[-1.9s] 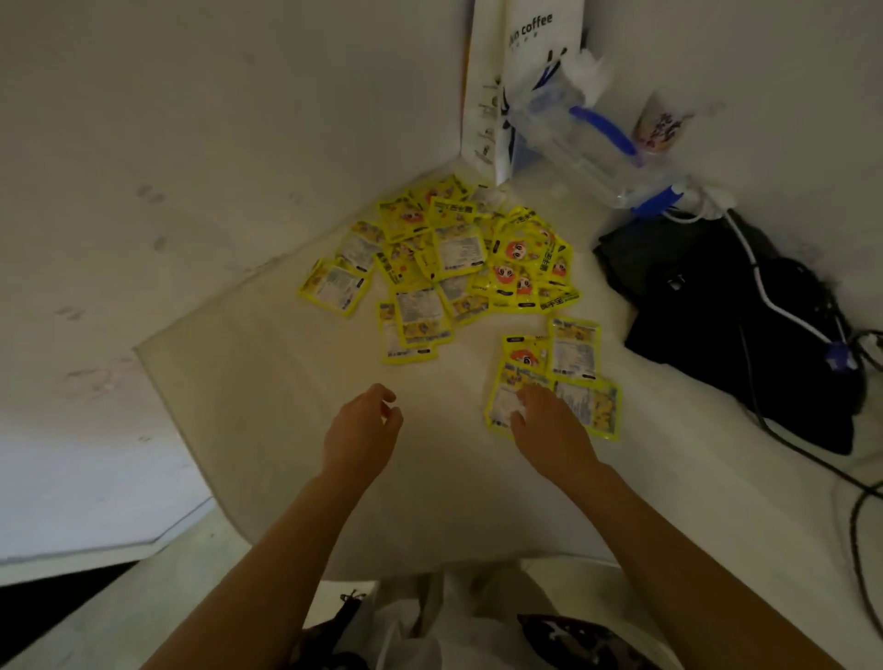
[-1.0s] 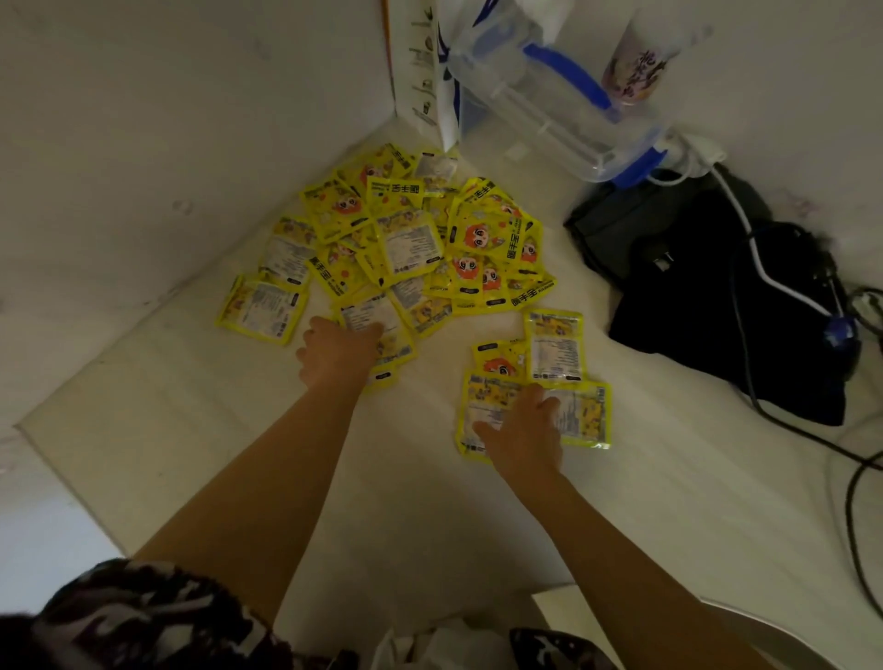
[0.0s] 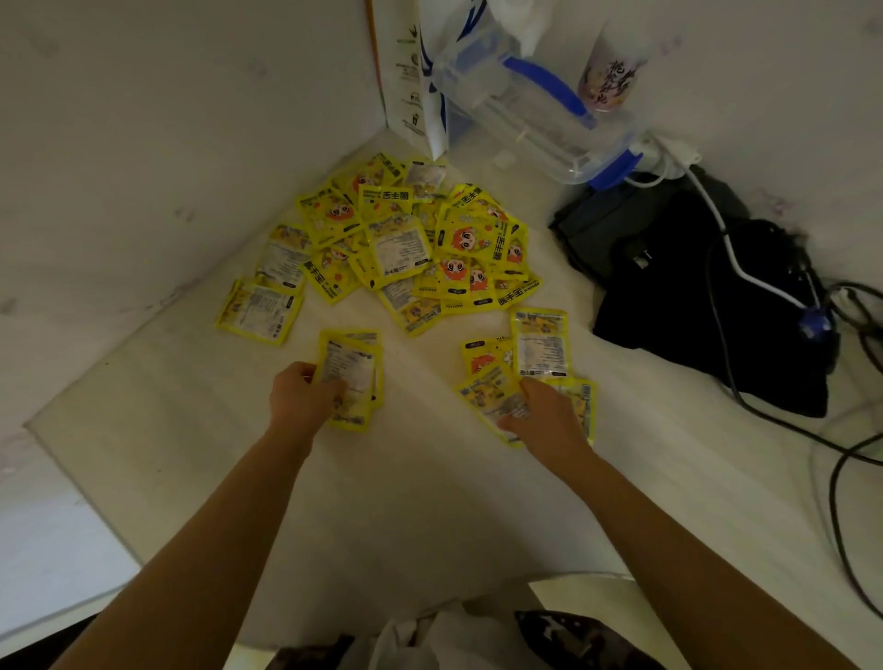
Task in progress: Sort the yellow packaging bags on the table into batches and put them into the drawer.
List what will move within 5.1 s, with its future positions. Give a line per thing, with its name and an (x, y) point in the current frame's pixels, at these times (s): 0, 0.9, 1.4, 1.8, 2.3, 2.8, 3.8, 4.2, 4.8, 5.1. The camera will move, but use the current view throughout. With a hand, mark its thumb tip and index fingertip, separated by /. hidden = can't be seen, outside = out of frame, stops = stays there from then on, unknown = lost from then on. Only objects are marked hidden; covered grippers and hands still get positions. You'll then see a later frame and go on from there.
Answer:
bunch of yellow packets: (349, 378) (351, 377) (355, 377) (362, 378) (445, 371) (470, 377) (475, 373) (451, 396) (427, 483) (476, 562)
bunch of yellow packets: (497, 401) (546, 347) (538, 342) (542, 334) (573, 369) (567, 407) (571, 410) (594, 434) (555, 586) outside
left hand: (341, 381)/(331, 376) (350, 383)/(332, 387) (359, 381)/(341, 380) (365, 378)/(329, 363) (443, 375)/(443, 369) (466, 374)/(461, 373) (478, 377)/(470, 371) (450, 398)/(450, 388) (422, 491)/(428, 477) (476, 577)/(484, 563)
right hand: (498, 417)/(507, 395) (537, 353)/(554, 350) (530, 350)/(543, 344) (531, 340)/(559, 326) (578, 386)/(579, 375) (575, 413)/(575, 380) (578, 411)/(582, 389) (599, 445)/(601, 431) (549, 595)/(554, 580) outside

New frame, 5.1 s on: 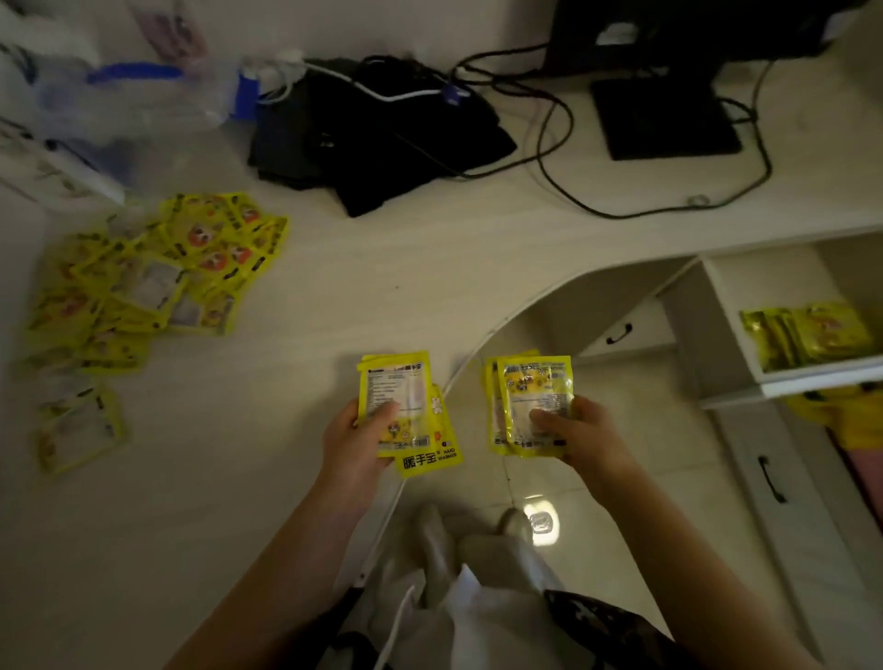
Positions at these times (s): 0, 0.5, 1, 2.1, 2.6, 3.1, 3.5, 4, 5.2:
bunch of yellow packets: (400, 407) (625, 455) (830, 517) (871, 308) (849, 295) (803, 277) (770, 294) stops
bunch of yellow packets: (531, 403) (763, 531) outside outside outside (840, 276) (822, 290) stops
left hand: (396, 408)/(398, 398) (619, 455)/(616, 440) (819, 514)/(816, 498) (865, 311)/(858, 301) (846, 295)/(825, 291) (797, 280)/(790, 275) (764, 289)/(739, 296) (777, 299)/(758, 296) (837, 487)/(802, 469)
right hand: (532, 417)/(533, 406) (752, 542)/(757, 535) outside outside outside (847, 276)/(841, 281) (840, 295)/(828, 295) (878, 293)/(869, 295) (857, 414)/(816, 401)

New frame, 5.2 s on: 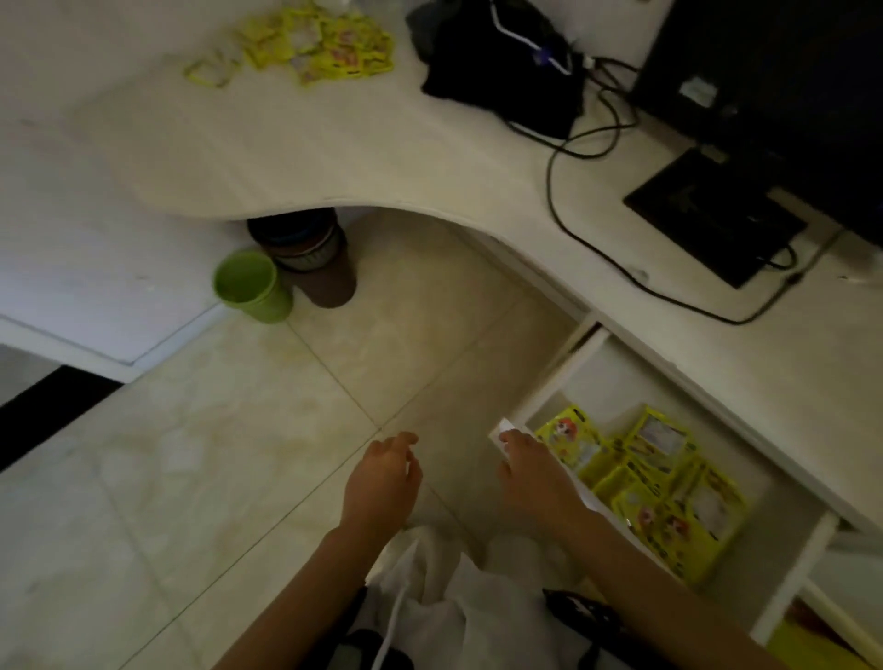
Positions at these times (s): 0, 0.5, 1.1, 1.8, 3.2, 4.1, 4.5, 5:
bunch of yellow packets: (210, 70) (210, 70) (210, 70) (210, 70) (224, 78) (209, 94) (219, 33) (242, 53)
bunch of yellow packets: hidden (304, 37) (304, 37) (304, 37) (304, 37) (299, 50) (294, 44) (294, 52)
left hand: (414, 451)/(418, 427) (248, 398)/(252, 380) (202, 238)/(202, 228) (166, 117)/(171, 113) (213, 64)/(221, 53) (209, 81)/(204, 76) (216, 26)/(213, 30) (241, 45)/(232, 45)
right hand: (502, 458)/(501, 436) (347, 375)/(353, 362) (286, 231)/(294, 229) (250, 102)/(258, 101) (294, 28)/(323, 21) (301, 50)/(316, 44) (298, 37)/(301, 29) (297, 43)/(301, 39)

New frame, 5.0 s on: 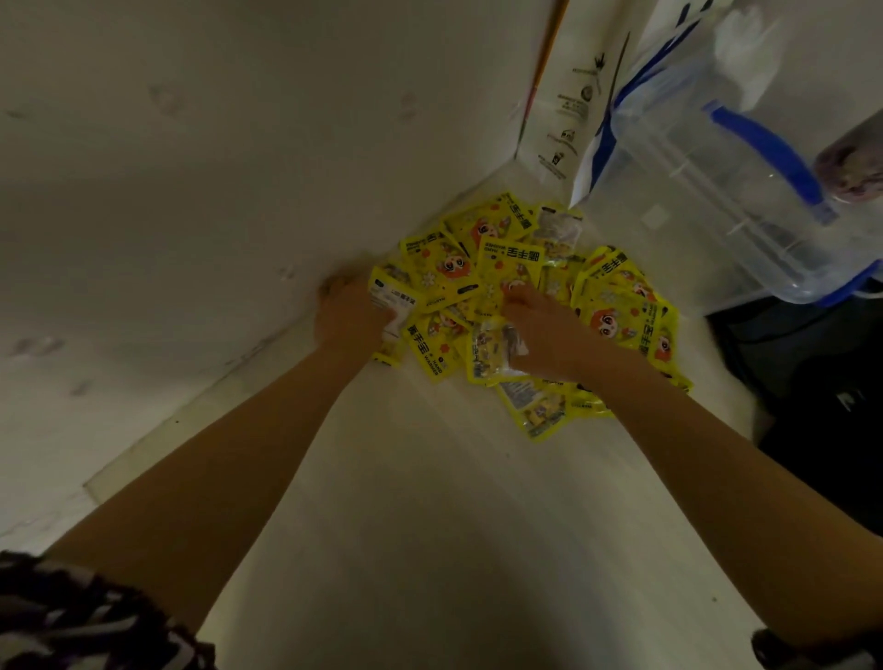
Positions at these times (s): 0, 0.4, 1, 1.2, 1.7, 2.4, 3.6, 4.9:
bunch of yellow packets: (388, 312) (380, 323) (393, 310) (415, 289) (434, 271) (418, 287) (396, 626) outside
bunch of yellow packets: (502, 352) (491, 358) (544, 345) (580, 331) (599, 319) (602, 316) outside outside
left hand: (394, 311)/(371, 298) (375, 330)/(354, 317) (399, 304)/(393, 292) (425, 289)/(422, 278) (446, 267)/(435, 265) (423, 289)/(423, 276) (387, 625)/(398, 602) outside
right hand: (516, 348)/(512, 318) (503, 366)/(504, 323) (542, 354)/(562, 321) (573, 337)/(599, 300) (599, 329)/(625, 295) (604, 333)/(627, 307) outside outside

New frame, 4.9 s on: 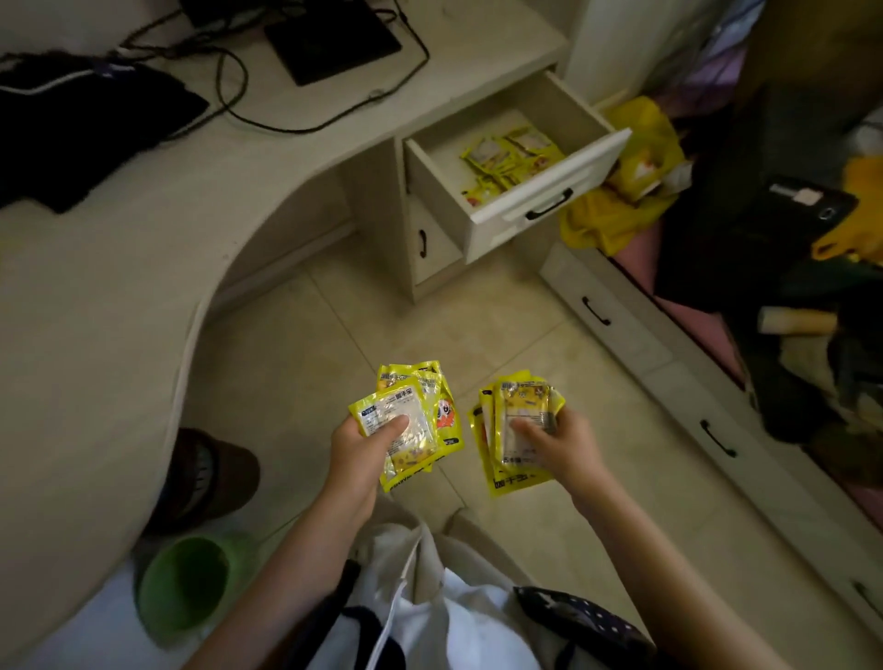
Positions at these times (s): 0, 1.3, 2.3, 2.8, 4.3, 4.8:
bunch of yellow packets: (406, 424) (562, 183) (470, 153) (448, 174) (457, 175) (457, 175)
bunch of yellow packets: (520, 430) (653, 199) (537, 127) (487, 153) (487, 164) (487, 164)
left hand: (407, 421)/(399, 408) (565, 175)/(551, 171) (471, 149)/(465, 149) (452, 167)/(446, 178) (512, 164)/(500, 166) (496, 263)/(481, 267)
right hand: (510, 423)/(518, 416) (657, 179)/(659, 182) (534, 107)/(540, 117) (487, 141)/(493, 149) (550, 117)/(539, 126) (503, 199)/(489, 210)

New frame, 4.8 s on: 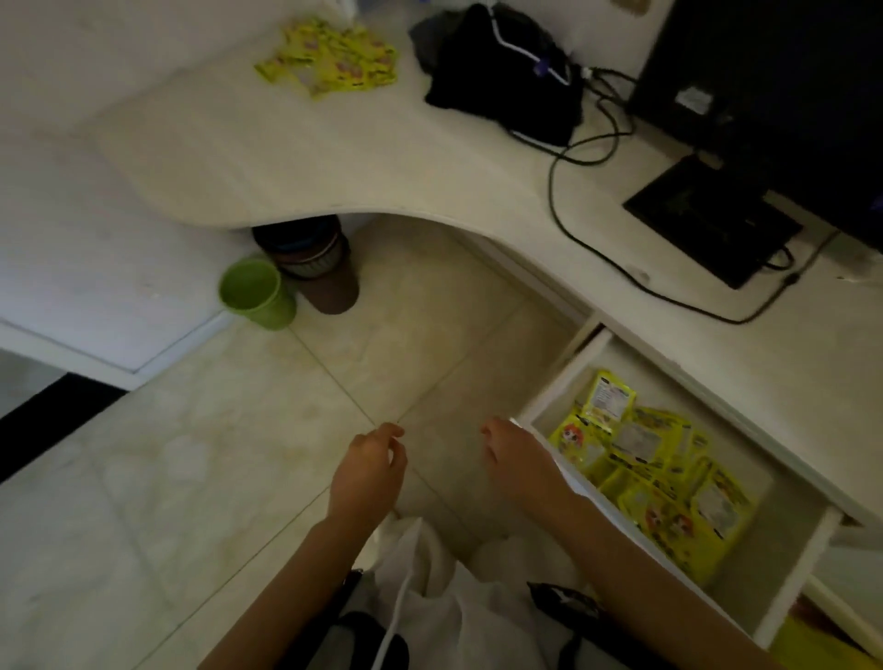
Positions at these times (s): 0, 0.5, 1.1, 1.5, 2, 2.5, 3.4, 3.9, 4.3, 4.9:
yellow cartoon packet: hidden hidden (307, 43) (307, 43) (307, 43) (307, 43) (309, 43) (305, 56) (297, 45) (303, 16)
yellow cartoon packet: hidden hidden (342, 66) (342, 66) (342, 66) (342, 66) (342, 66) (337, 68) (345, 68) (361, 45)
left hand: (399, 438)/(402, 423) (237, 359)/(244, 349) (195, 222)/(199, 222) (194, 141)/(198, 140) (202, 78)/(209, 80) (251, 41)/(256, 45) (309, 37)/(291, 34) (306, 54)/(290, 44) (296, 46)/(291, 36) (299, 16)/(298, 13)
right hand: (484, 435)/(480, 423) (334, 341)/(337, 337) (274, 210)/(278, 209) (257, 127)/(261, 126) (269, 82)/(276, 82) (310, 46)/(321, 47) (324, 58)/(353, 49) (323, 66)/(354, 44) (337, 61)/(351, 54) (365, 37)/(368, 29)

